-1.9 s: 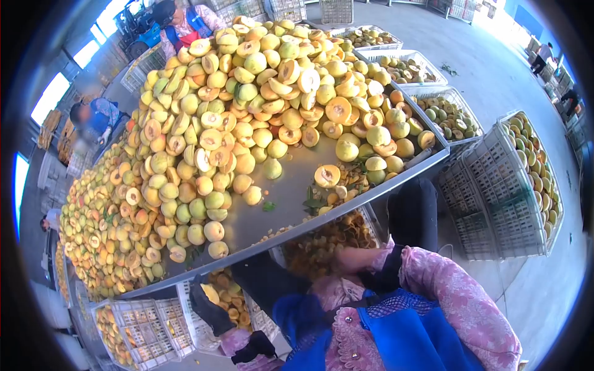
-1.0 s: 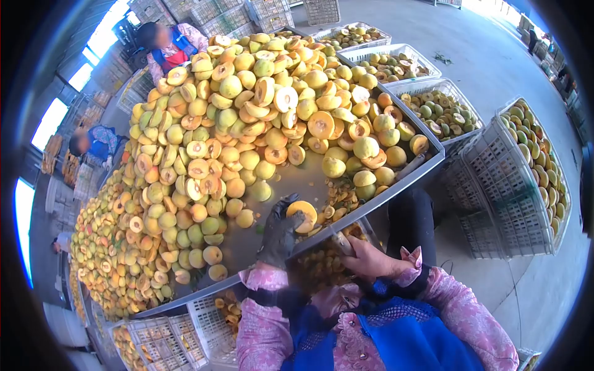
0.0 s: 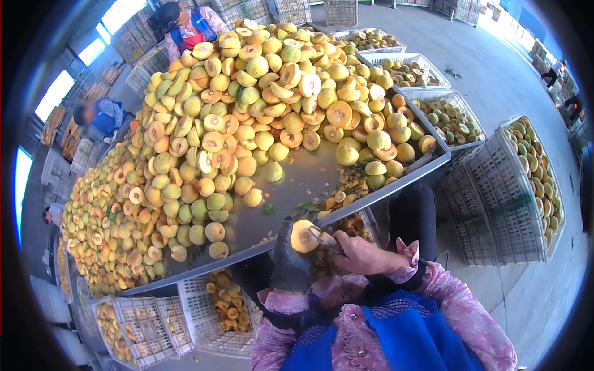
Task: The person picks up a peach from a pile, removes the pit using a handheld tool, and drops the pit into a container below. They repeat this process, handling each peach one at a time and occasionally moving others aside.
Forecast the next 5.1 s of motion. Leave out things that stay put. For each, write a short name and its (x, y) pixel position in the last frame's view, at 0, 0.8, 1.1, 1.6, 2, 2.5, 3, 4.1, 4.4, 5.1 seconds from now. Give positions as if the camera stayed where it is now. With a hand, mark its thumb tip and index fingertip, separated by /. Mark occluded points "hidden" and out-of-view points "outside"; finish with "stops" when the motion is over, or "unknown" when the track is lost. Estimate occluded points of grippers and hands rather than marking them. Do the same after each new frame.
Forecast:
metal pitting tool: (325, 238) (319, 240) (318, 246) (314, 249) (313, 255) (312, 259) (310, 266) (308, 272) (307, 270) (319, 252)
yellow peach half: (304, 236) (309, 237) (310, 241) (308, 246) (307, 252) (302, 256) (302, 259) (303, 259) (303, 257) hidden
left hand: (296, 225)/(303, 217) (309, 229)/(306, 219) (311, 236)/(307, 225) (307, 240)/(305, 227) (314, 250)/(306, 238) (313, 254)/(301, 241) (307, 253)/(298, 243) (286, 250)/(293, 239) (285, 252)/(291, 241) (198, 274)/(189, 268)
right hand: (333, 259)/(338, 244) (329, 259)/(330, 248) (331, 263)/(331, 252) (326, 267)/(324, 254) (326, 272)/(325, 262) (324, 276)/(326, 263) (319, 280)/(320, 273) (316, 288)/(319, 287) (314, 286)/(317, 286) (352, 275)/(348, 267)

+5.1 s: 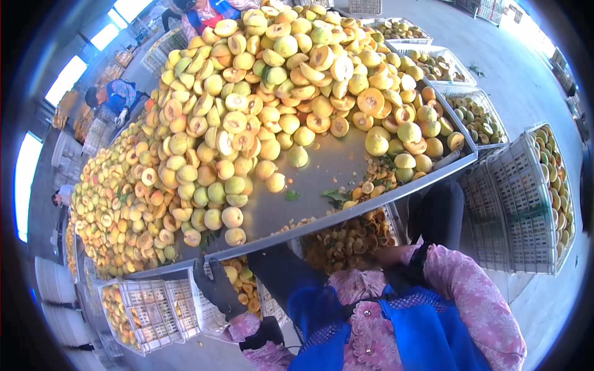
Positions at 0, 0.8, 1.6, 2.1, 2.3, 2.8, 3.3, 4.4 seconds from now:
metal pitting tool: (345, 245) (362, 223) (374, 231) hidden hidden hidden hidden (395, 219)
greenish peach half: (297, 157) (311, 191) (344, 192) hidden hidden hidden hidden hidden
left hand: (213, 262)/(203, 256) (305, 176)/(322, 170) (348, 184)/(348, 173) (463, 138)/(454, 130) (465, 147)/(461, 133) (435, 150)/(436, 143) (376, 173)/(373, 169) (358, 181)/(378, 183)
right hand: (371, 269)/(366, 260) (366, 240)/(366, 227) (377, 248)/(383, 238) (390, 241)/(390, 234) (391, 240)/(390, 233) (393, 243)/(390, 238) (395, 246)/(392, 241) (399, 239)/(401, 227)

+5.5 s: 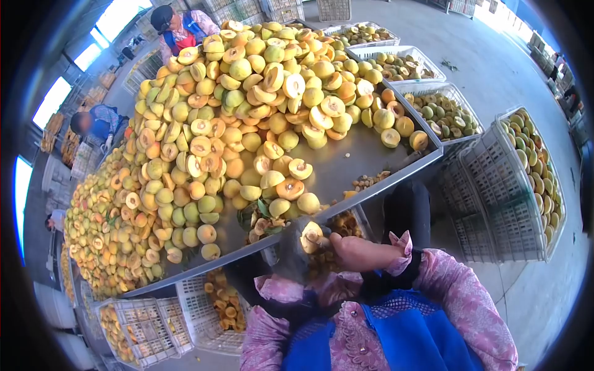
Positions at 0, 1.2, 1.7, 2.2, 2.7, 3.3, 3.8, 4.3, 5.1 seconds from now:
metal pitting tool: (323, 241) (323, 263) (315, 267) (328, 252) (343, 251) (346, 240) (326, 248) (316, 254) (308, 249)
yellow peach half: (312, 237) (315, 253) (311, 249) (208, 288) hidden hidden hidden hidden hidden
yellow peach half: (308, 203) (308, 203) (308, 203) (308, 203) (310, 198) (311, 191) (299, 241) (292, 250) (297, 244)
left hand: (328, 242)/(326, 228) (311, 241)/(318, 239) (298, 244)/(303, 237) (202, 281)/(196, 273) (312, 209)/(324, 192) (309, 194)/(314, 174) (314, 243)/(312, 231) (293, 244)/(299, 231) (290, 238)/(292, 223)
right hand: (335, 257)/(337, 247) (330, 279)/(330, 283) (327, 286)/(319, 286) (336, 269)/(335, 260) (355, 264)/(355, 260) (353, 263)/(349, 257) (333, 269)/(328, 263) (325, 273)/(327, 262) (317, 267)/(322, 258)

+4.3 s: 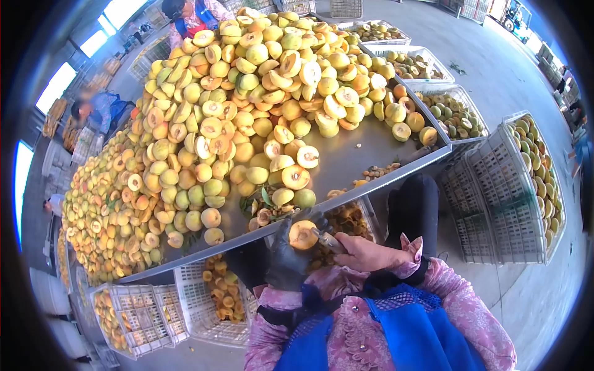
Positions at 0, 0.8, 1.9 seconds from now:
metal pitting tool: (328, 240) (319, 235) (317, 247)

